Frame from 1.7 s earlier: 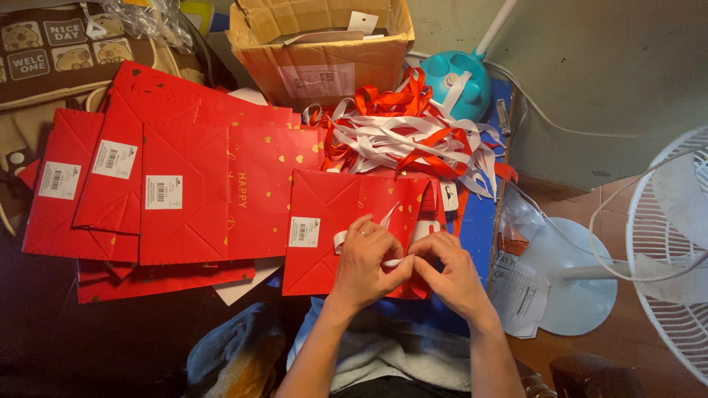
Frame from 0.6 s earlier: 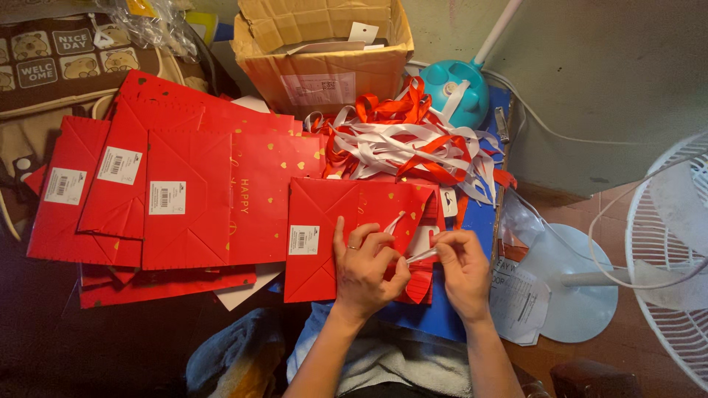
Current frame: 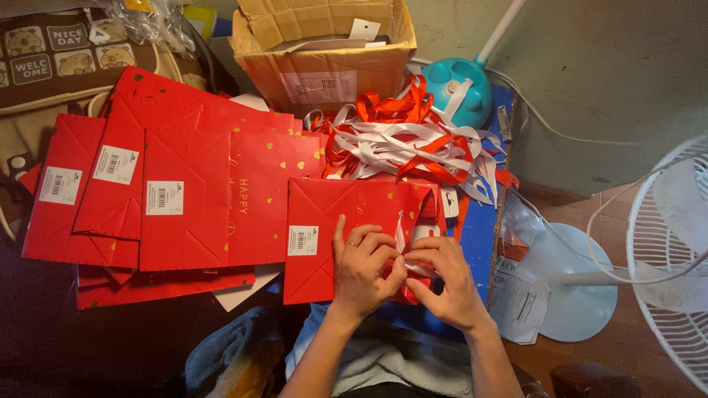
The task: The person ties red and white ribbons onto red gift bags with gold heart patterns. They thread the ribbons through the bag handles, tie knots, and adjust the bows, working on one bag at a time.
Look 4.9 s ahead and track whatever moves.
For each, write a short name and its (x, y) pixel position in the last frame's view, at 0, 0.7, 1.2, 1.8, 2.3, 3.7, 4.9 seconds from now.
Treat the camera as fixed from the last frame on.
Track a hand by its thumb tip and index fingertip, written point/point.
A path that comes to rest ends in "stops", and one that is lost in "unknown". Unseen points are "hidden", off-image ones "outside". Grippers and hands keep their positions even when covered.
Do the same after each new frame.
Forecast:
white ribbon: (413, 265) (431, 273) (430, 271) (431, 258) (430, 267) (438, 270) (430, 137)
left hand: (401, 258)/(396, 258) (402, 258)/(394, 259) (403, 259)/(396, 258) (403, 258)/(396, 256) (406, 271)/(403, 257) (403, 273)/(404, 266) (404, 262)/(394, 263)
right hand: (410, 281)/(413, 259) (409, 269)/(413, 257) (411, 267)/(417, 258) (422, 256)/(428, 251) (413, 265)/(420, 256) (422, 266)/(418, 259) (419, 133)/(414, 111)

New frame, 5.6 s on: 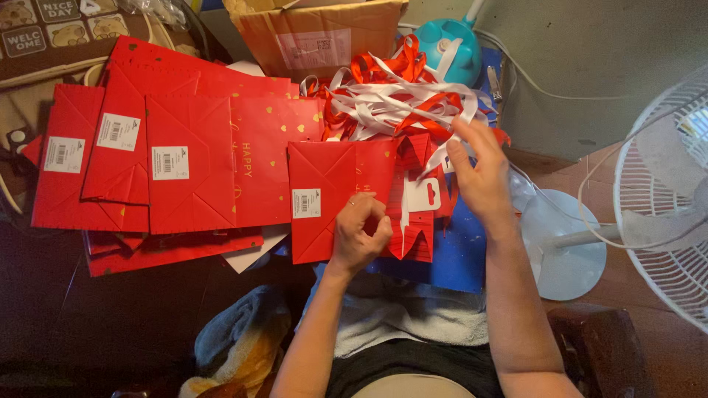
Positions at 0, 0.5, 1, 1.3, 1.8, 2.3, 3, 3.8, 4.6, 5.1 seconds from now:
red gift bag with gold hearts: (354, 201) (347, 207) (223, 131) stops
red gift bag with gold hearts: hidden (434, 178) (434, 178) (383, 183) (372, 190) (361, 199) stops
red ribbon: hidden hidden (430, 165) (430, 165) (430, 165) (430, 165) (432, 169) (407, 172) stops
left hand: (386, 218)/(379, 220) (390, 213)/(397, 212) (394, 239)/(391, 235) (414, 212)/(411, 201) (409, 227)/(413, 196) (404, 255)/(393, 215) (426, 189)/(406, 186) (398, 186)/(388, 190) (384, 194)/(379, 200) (390, 195)/(386, 200)
right hand: (450, 142)/(453, 124) (413, 229)/(422, 186) (352, 168)/(350, 136) (415, 186)/(409, 171) (437, 175)/(441, 156) (416, 160)/(405, 144) (441, 168)/(446, 149) (406, 188)/(403, 176) (433, 189)/(410, 169) (424, 181)/(425, 163)

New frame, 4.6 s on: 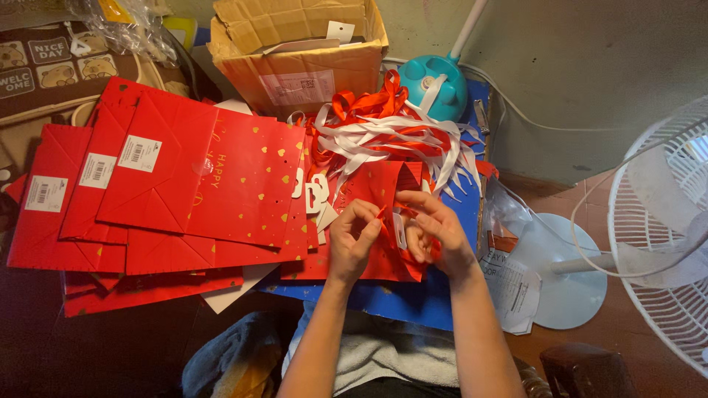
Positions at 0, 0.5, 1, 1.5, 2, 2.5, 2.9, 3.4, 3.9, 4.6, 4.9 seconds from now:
red ribbon: (382, 212) (383, 212) (389, 217) (382, 212) (388, 225) (385, 212) (363, 206) (385, 210) (389, 211) (378, 218) (366, 211)
left hand: (376, 221)/(371, 226) (382, 222)/(378, 226) (395, 229)/(385, 227) (379, 216)/(379, 210) (386, 214)/(386, 207) (392, 213)/(387, 200) (361, 204)/(348, 186) (383, 210)/(381, 206) (386, 212)/(384, 209) (387, 216)/(386, 204) (372, 206)/(365, 194)
right hand: (425, 217)/(402, 195) (415, 208)/(416, 190) (409, 214)/(411, 205) (406, 219)/(405, 204) (405, 217)/(404, 204) (404, 218)/(401, 203) (404, 218)/(403, 205) (401, 216)/(400, 204) (421, 217)/(413, 209) (405, 217)/(405, 206) (408, 217)/(406, 203)

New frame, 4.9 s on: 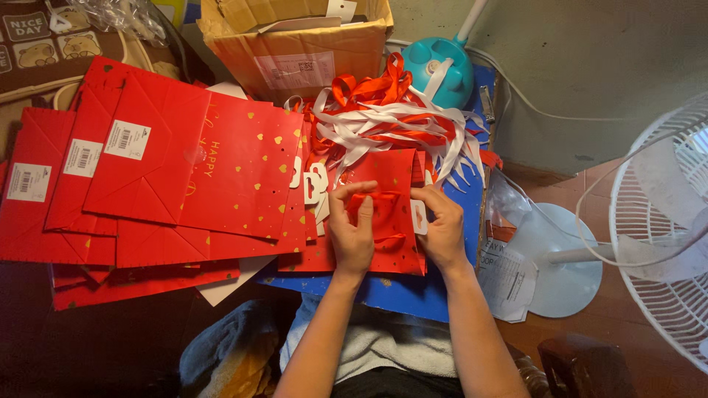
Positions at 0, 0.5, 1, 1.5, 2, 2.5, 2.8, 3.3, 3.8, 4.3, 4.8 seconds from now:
red ribbon: (365, 200) (371, 214) (375, 212) (377, 217) (361, 201) (348, 191) (348, 191) (402, 229) (419, 229) (418, 225) (413, 227)
left hand: (371, 195)/(365, 182) (388, 201)/(388, 195) (393, 200)/(384, 182) (394, 201)/(391, 194) (389, 208)/(376, 197) (418, 236)/(400, 228) (422, 241)/(393, 232) (399, 231)/(391, 236) stops
right hand: (407, 206)/(406, 192) (405, 203)/(405, 188) (407, 203)/(405, 186) (407, 199)/(408, 191) (409, 199)/(412, 183) (423, 221)/(420, 204) (417, 237)/(413, 218) (406, 235)/(406, 229) (433, 229)/(435, 216) (428, 221)/(431, 220) (408, 238)/(409, 228)

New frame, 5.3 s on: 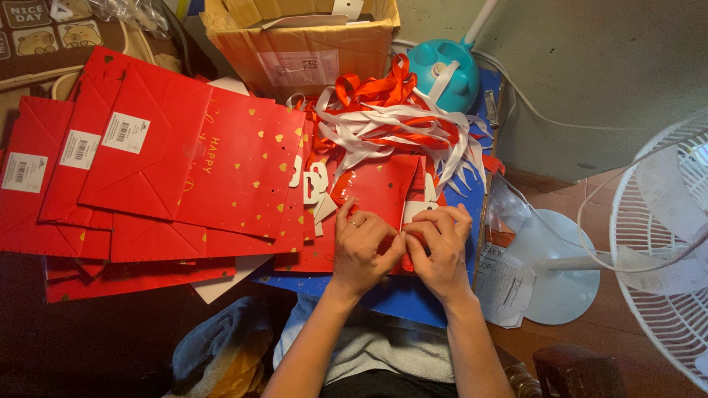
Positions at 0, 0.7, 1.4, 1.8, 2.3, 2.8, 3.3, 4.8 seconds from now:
red ribbon: (407, 233) (418, 228) (405, 234) (412, 231) (411, 235) (412, 239) (423, 230) (421, 237)
right hand: (406, 237)/(408, 231) (424, 226)/(431, 223) (406, 240)/(410, 234) (412, 242)/(417, 226) (415, 231)/(420, 230) (404, 243)/(405, 233) (432, 231)/(439, 224) (412, 235)/(409, 230)

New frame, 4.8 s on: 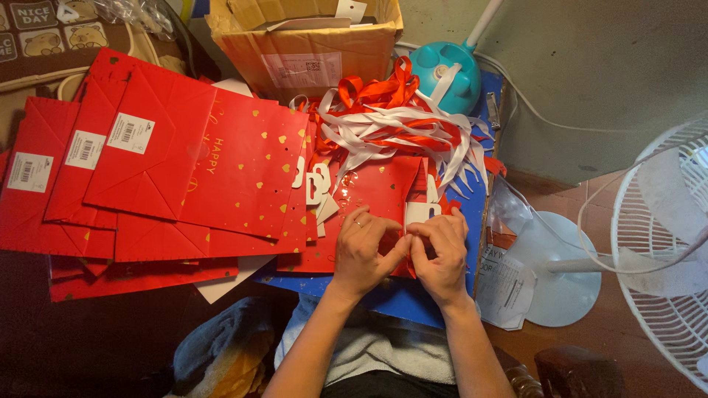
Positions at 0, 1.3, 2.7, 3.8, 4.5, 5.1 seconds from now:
red gift bag with gold hearts: (352, 217) (352, 215) (353, 215) (367, 206) (370, 203) (458, 175)
red ribbon: (423, 239) (444, 207) (428, 233) hidden hidden hidden
left hand: (407, 237)/(396, 228) (400, 240)/(400, 232) (407, 244)/(396, 234) (406, 226)/(401, 208) (421, 239)/(423, 232) (342, 208)/(335, 190)
right hand: (413, 236)/(411, 231) (415, 234)/(417, 229) (430, 231)/(423, 224) (456, 211)/(462, 184) (440, 205)/(440, 175) (548, 271)/(563, 256)

